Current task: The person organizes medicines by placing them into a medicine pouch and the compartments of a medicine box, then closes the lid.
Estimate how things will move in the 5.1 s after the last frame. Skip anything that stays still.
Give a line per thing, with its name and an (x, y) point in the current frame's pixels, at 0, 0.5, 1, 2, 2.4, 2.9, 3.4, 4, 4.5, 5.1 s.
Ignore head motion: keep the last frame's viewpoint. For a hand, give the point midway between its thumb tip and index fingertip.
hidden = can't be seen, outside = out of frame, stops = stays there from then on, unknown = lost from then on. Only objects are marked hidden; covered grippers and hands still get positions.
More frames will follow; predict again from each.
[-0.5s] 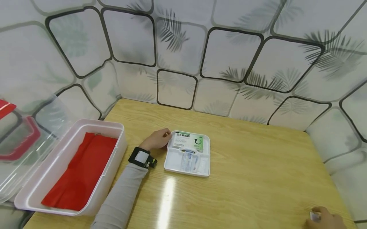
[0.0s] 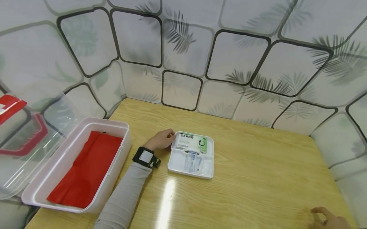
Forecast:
green and white medicine carton: (192, 143) (192, 143) (192, 143) (192, 143) (192, 143) (192, 143) (192, 143) (192, 143) (192, 143) (173, 144)
small white medicine sachet: hidden (293, 205) (233, 167) (178, 160) (178, 161) (178, 162) (178, 161) (178, 162) (178, 162) (189, 174)
white compartment tray: (192, 155) (192, 155) (192, 155) (192, 155) (192, 155) (192, 155) (192, 155) (192, 155) (192, 155) (185, 158)
left hand: (176, 136) (176, 137) (176, 137) (176, 137) (176, 136) (176, 137) (176, 137) (186, 138) (192, 149) (188, 160)

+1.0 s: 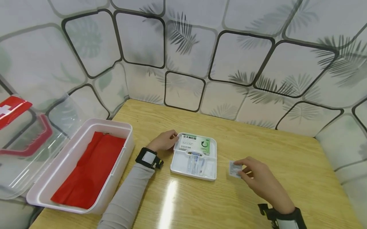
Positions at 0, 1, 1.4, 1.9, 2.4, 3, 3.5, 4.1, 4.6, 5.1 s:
green and white medicine carton: (195, 144) (195, 144) (195, 144) (195, 144) (195, 144) (195, 144) (195, 144) (176, 146) (160, 185) (121, 190)
small white medicine sachet: (236, 169) (181, 162) (180, 162) (180, 163) (180, 162) (180, 163) (180, 163) (192, 175) (186, 170) (152, 159)
white compartment tray: (194, 156) (194, 156) (194, 156) (194, 156) (194, 156) (194, 156) (195, 157) (188, 159) (169, 166) (130, 168)
left hand: (179, 138) (179, 138) (179, 137) (179, 138) (179, 138) (188, 139) (195, 150) (191, 161) (166, 166) (123, 176)
right hand: (235, 169) (186, 159) (185, 160) (183, 164) (185, 161) (227, 145) (237, 146) (227, 147) (219, 148) (185, 145)

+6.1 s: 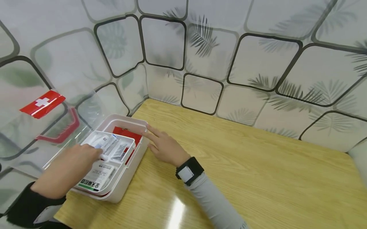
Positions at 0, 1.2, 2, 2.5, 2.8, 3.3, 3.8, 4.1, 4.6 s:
green and white medicine carton: (93, 174) (99, 180) (89, 178) (99, 171) (114, 166) (132, 162) (147, 158) (161, 154) (180, 154)
small white medicine sachet: (120, 151) (121, 155) (121, 155) (131, 153) (145, 152) (161, 152) (174, 154) (185, 158) (200, 169)
white compartment tray: (103, 160) (103, 163) (99, 164) (110, 158) (124, 155) (142, 152) (157, 151) (171, 150) (188, 154)
first aid box with clear hinged lid: (108, 157) (108, 157) (106, 160) (120, 155) (134, 153) (153, 151) (170, 152) (186, 153) (204, 160)
left hand: (98, 162) (102, 164) (69, 174) (80, 167) (96, 157) (114, 150) (131, 143) (148, 136) (171, 133)
right hand: (145, 138) (147, 140) (148, 140) (159, 141) (173, 142) (189, 145) (205, 153) (223, 162) (241, 166)

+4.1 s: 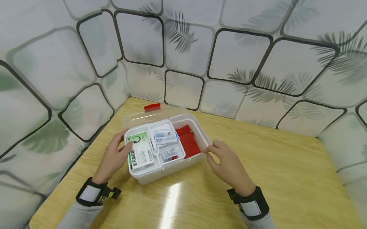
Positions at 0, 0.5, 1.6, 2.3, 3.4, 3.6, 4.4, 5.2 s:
green and white medicine carton: (140, 150) (158, 148) (196, 145) stops
small white medicine sachet: (169, 154) (184, 163) (205, 169) (205, 169) hidden hidden hidden hidden
white compartment tray: (154, 146) (171, 149) (198, 152) stops
first aid box with clear hinged lid: (166, 147) (184, 153) (208, 160) (208, 158) (213, 157) stops
left hand: (130, 135) (154, 130) (178, 128) (175, 128) (191, 161) (194, 160) (197, 163) (197, 163)
right hand: (205, 154) (222, 157) (246, 138) (250, 141) (252, 140) stops

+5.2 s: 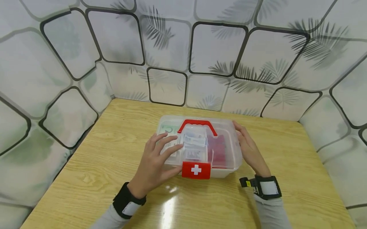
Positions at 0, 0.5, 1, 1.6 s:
green and white medicine carton: (169, 135) (169, 135) (169, 135) (172, 122)
white compartment tray: (183, 146) (183, 146) (183, 146) (185, 133)
first aid box with clear hinged lid: (198, 148) (197, 147) (197, 147) (198, 137)

